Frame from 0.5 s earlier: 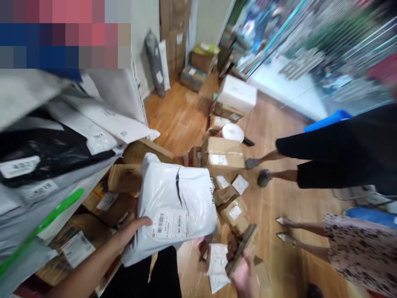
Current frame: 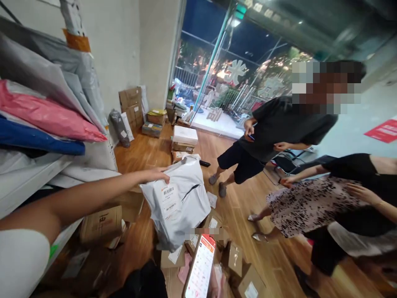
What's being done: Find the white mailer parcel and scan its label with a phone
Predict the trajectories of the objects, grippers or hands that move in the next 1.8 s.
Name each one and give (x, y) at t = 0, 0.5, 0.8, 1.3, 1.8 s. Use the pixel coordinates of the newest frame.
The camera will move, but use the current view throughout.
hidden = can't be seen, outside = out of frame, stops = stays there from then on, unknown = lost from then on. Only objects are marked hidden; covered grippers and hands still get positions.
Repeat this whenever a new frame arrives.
white plastic mailer parcel: (170, 221) (204, 226) (230, 237) (256, 241) (262, 239)
smartphone: (201, 267) (243, 288) outside outside outside

